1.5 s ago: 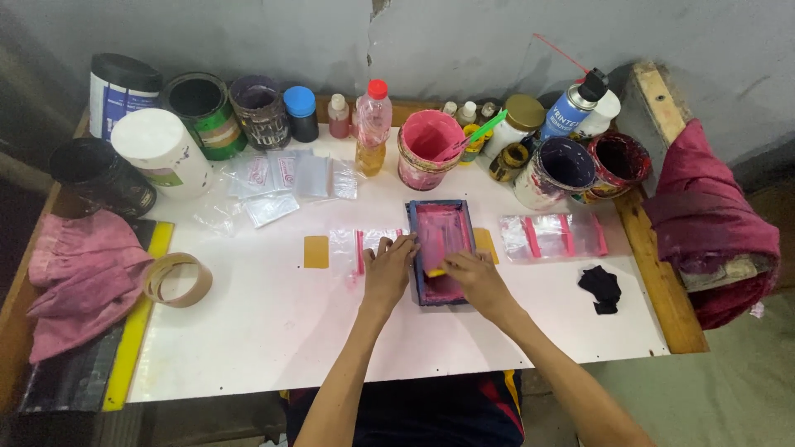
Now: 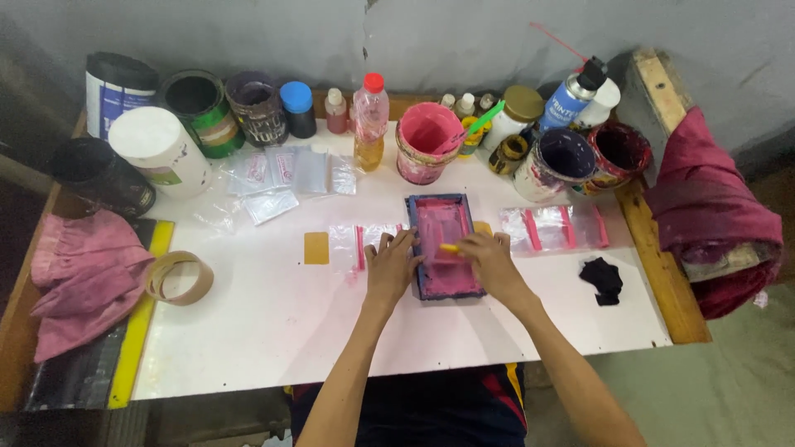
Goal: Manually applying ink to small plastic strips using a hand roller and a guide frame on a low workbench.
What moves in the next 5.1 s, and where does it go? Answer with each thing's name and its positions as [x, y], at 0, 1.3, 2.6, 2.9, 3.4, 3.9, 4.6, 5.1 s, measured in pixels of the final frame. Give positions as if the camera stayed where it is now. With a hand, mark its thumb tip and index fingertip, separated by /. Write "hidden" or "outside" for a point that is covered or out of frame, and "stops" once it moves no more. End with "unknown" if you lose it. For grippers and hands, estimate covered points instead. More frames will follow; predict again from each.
blue screen-printing frame with pink ink: [446, 246] [446, 247] [445, 248] [445, 248] [445, 248] [446, 247] [468, 241] [500, 243]
small yellow squeegee: [450, 250] [439, 211] [462, 204] stops
left hand: [421, 259]/[417, 248] [423, 259]/[419, 248] [345, 252]/[348, 243] [341, 259]/[345, 245] [342, 258]/[344, 245] [343, 259]/[345, 244] [342, 260]/[345, 247] [362, 254]/[363, 241]
right hand: [473, 257]/[451, 245] [452, 206]/[441, 202] [475, 263]/[481, 258] [472, 267]/[477, 260] [472, 265]/[476, 259] [474, 264]/[477, 259] [497, 263]/[500, 258] [528, 270]/[532, 264]

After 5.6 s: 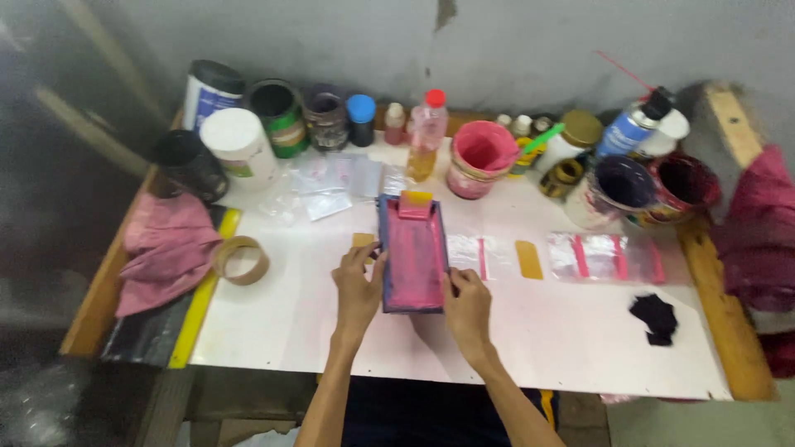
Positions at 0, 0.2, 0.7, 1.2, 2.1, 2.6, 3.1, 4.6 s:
blue screen-printing frame with pink ink: [414, 255] [347, 254] [293, 268] stops
plastic strip with pink stripes: [467, 256] [467, 256] [467, 256] [467, 256] [459, 250] [467, 252] [517, 265] [620, 255]
left hand: [386, 252]/[383, 245] [324, 252]/[316, 249] [277, 268]/[259, 267] [285, 270]/[252, 260] [381, 247]/[386, 236] [383, 241]/[386, 238] [429, 253]/[422, 249] [560, 258]/[563, 251]
right hand: [442, 277]/[445, 271] [377, 273]/[378, 268] [325, 293]/[329, 294] [325, 294]/[327, 289] [503, 251]/[498, 231] [511, 260]/[516, 252] [580, 274]/[590, 273] [685, 264]/[680, 249]

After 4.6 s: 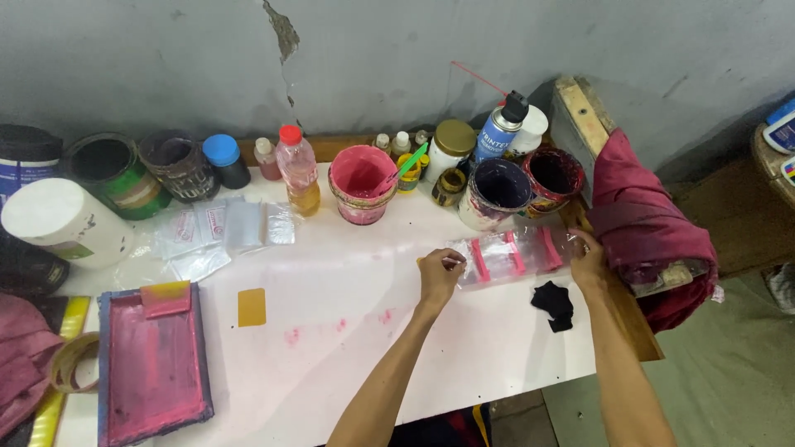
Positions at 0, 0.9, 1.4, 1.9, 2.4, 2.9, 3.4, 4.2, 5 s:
clear unprinted plastic strip: hidden hidden hidden hidden hidden hidden [281, 223] [269, 231] [227, 215]
left hand: [464, 268]/[465, 261] [461, 263]/[461, 258] [403, 260]/[401, 269] [294, 238]/[297, 238] [285, 235]/[290, 233] [292, 232]/[290, 227] [278, 223]/[281, 222] [260, 221]/[266, 217] [207, 188]/[211, 184]
right hand: [576, 245]/[568, 231] [573, 244]/[566, 225] [522, 291]/[523, 272] [433, 323]/[430, 302] [436, 331]/[433, 310] [436, 334]/[433, 314] [406, 334]/[402, 314] [277, 231]/[275, 222] [262, 250]/[259, 236]

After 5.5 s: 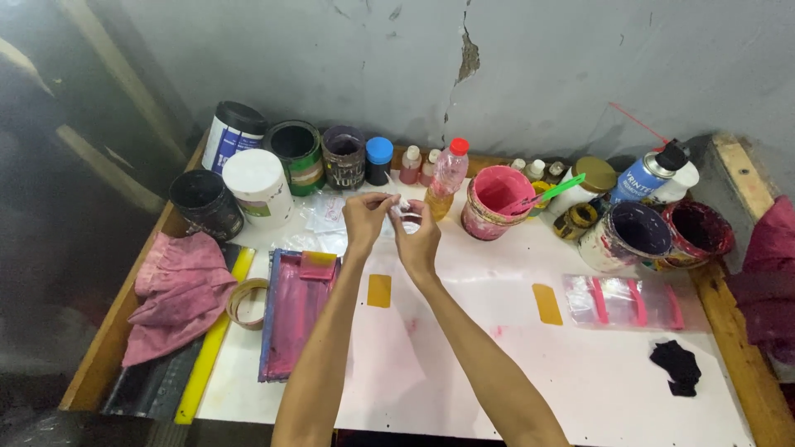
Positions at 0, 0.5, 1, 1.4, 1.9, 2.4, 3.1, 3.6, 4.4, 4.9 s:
clear unprinted plastic strip: [401, 211] [416, 204] [412, 221] [420, 228] [465, 269] [471, 296] [469, 302] stops
left hand: [394, 199]/[392, 195] [411, 234]/[405, 220] [386, 221]/[353, 200] [359, 207]/[348, 200] [415, 238]/[401, 230] [413, 279]/[408, 272] [405, 293]/[408, 281] stops
right hand: [388, 212]/[406, 203] [422, 198]/[427, 199] [447, 218]/[456, 218] [477, 263]/[480, 249] [531, 296]/[533, 280] [548, 302]/[549, 299] [534, 304]/[539, 297] [532, 303]/[535, 298] [528, 309]/[524, 295] [528, 312]/[523, 299]

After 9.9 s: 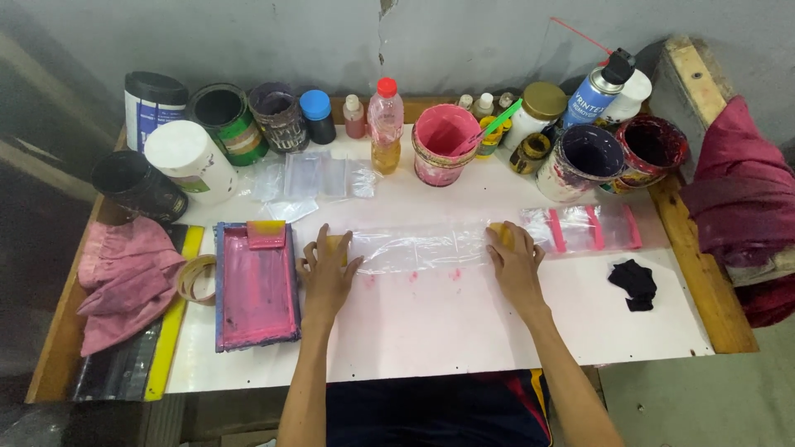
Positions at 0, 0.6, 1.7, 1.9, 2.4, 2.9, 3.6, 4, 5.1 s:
small black rag: [634, 283] [634, 283] [580, 272] [544, 274] [422, 288] [408, 293] [382, 289] stops
left hand: [360, 259]/[351, 236] [356, 256]/[350, 231] [379, 260]/[385, 241] [410, 272]/[421, 262] [401, 276]/[426, 260] [382, 270]/[409, 246] [352, 263]/[371, 240] [349, 260]/[369, 240] [343, 259]/[364, 240]
right hand: [488, 248]/[483, 233] [490, 248]/[485, 230] [572, 281]/[578, 262] [545, 285]/[545, 267] [432, 297]/[421, 277] [420, 300]/[409, 281] [368, 298]/[357, 278] [363, 298]/[352, 278] [361, 305]/[352, 291]

